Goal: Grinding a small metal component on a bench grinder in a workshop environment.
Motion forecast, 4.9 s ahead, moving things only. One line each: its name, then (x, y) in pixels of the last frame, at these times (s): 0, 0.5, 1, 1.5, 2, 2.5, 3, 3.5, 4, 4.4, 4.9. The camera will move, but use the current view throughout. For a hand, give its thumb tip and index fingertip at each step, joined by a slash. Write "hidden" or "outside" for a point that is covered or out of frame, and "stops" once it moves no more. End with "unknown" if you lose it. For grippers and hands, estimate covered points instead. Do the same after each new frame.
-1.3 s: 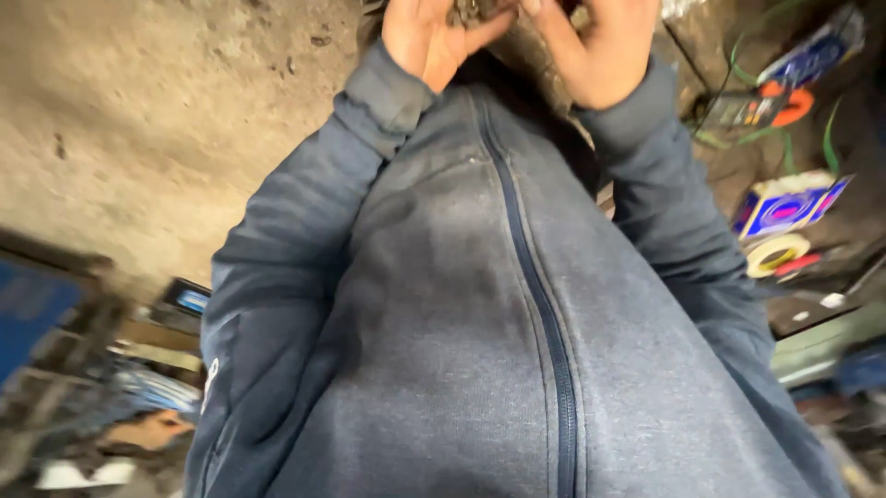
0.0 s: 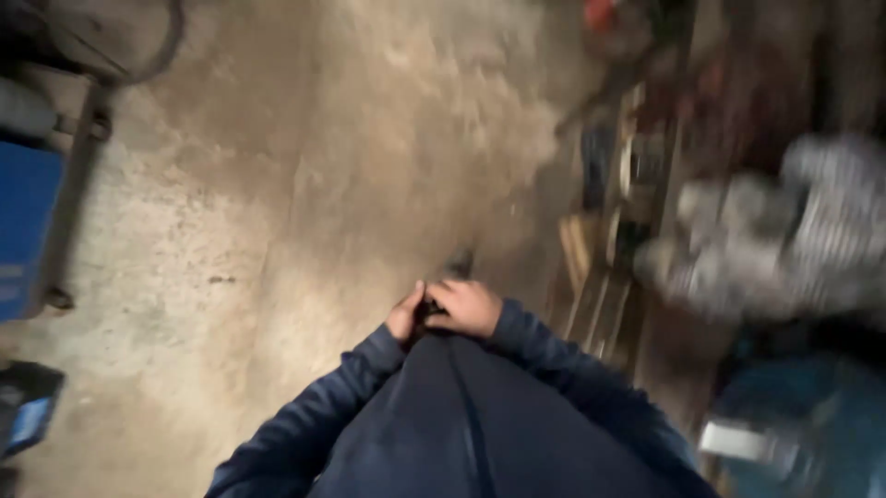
handful of small metal parts: (431, 306) (425, 29) outside hidden hidden hidden hidden hidden outside outside outside
left hand: (421, 284)/(445, 296) (414, 4)/(437, 14) outside outside outside outside outside outside outside outside outside
right hand: (431, 322)/(434, 298) outside outside outside outside outside outside outside outside outside outside

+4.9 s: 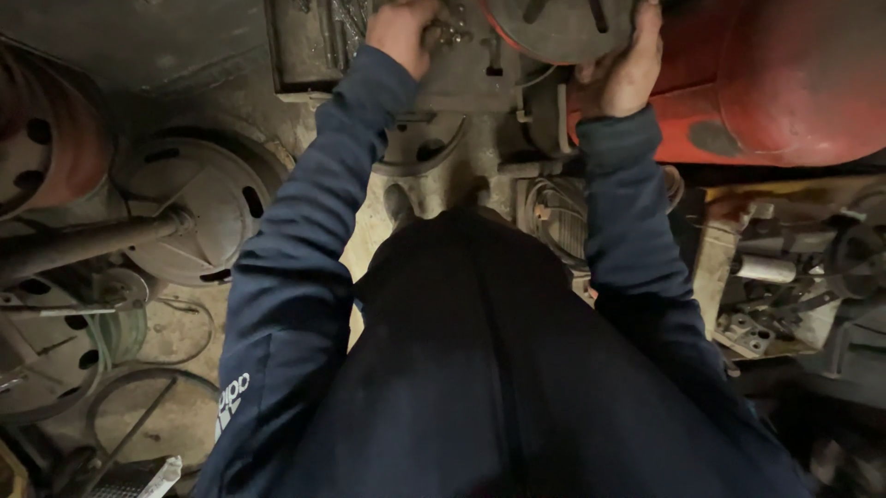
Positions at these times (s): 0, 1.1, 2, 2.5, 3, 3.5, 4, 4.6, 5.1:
handful of small metal parts: (448, 30) hidden hidden hidden hidden hidden hidden (114, 208) (114, 208)
small ring-shaped metal component: hidden (453, 150) (188, 408) (117, 409) (53, 366) (13, 339) (16, 325) (25, 327) (18, 326)
left hand: (433, 31)/(440, 16) (420, 148)/(406, 123) (155, 385)/(165, 371) (50, 344)/(87, 334) (30, 384)/(25, 375) (3, 357)/outside (7, 343)/(2, 338) (16, 343)/(3, 341) (6, 342)/outside
right hand: (656, 22)/(623, 26) (477, 152)/(467, 142) (186, 405)/(193, 398) (117, 413)/(124, 404) (66, 357)/(69, 351) (31, 325)/(38, 326) (36, 315)/(38, 320) stops

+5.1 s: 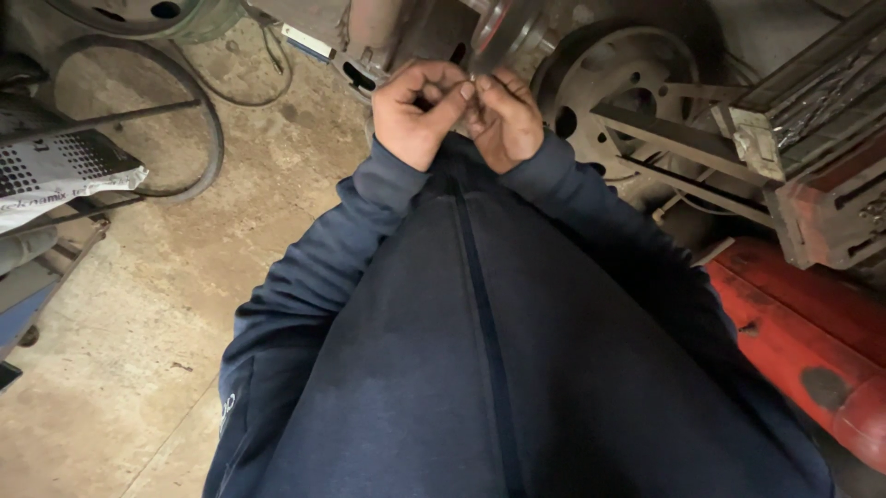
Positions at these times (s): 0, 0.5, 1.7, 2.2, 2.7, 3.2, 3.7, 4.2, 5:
right hand: (488, 80)/(479, 85) (485, 82)/(480, 88) (488, 81)/(478, 93) (482, 85)/(473, 87) (487, 78)/(458, 87) (485, 78)/(476, 76) (487, 77)/(477, 92) (486, 79)/(475, 90) (481, 78)/(467, 83)

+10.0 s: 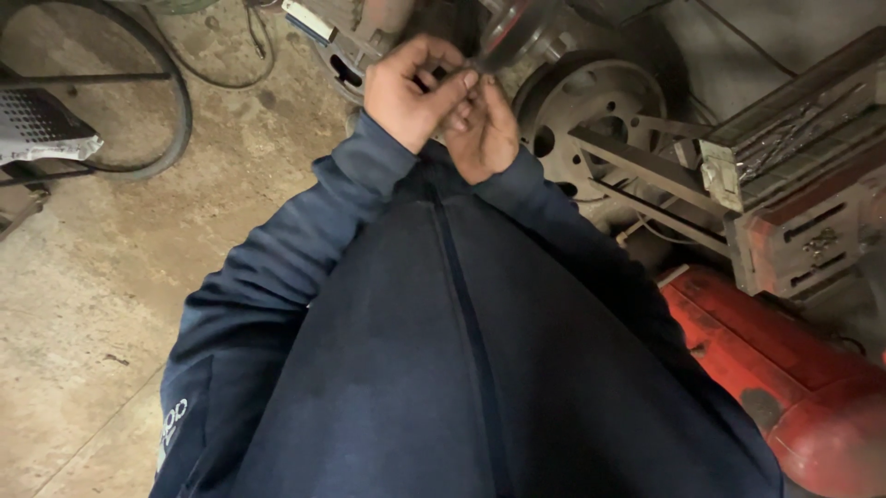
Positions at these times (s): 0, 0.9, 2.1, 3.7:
small ring-shaped metal component: (479, 72) (468, 113) (465, 91) (470, 119)
left hand: (467, 77)/(456, 60) (461, 119)/(465, 96) (452, 100)/(456, 86) (460, 127)/(457, 113)
right hand: (494, 79)/(468, 75) (483, 114)/(463, 99) (481, 94)/(456, 93) (490, 118)/(467, 118)

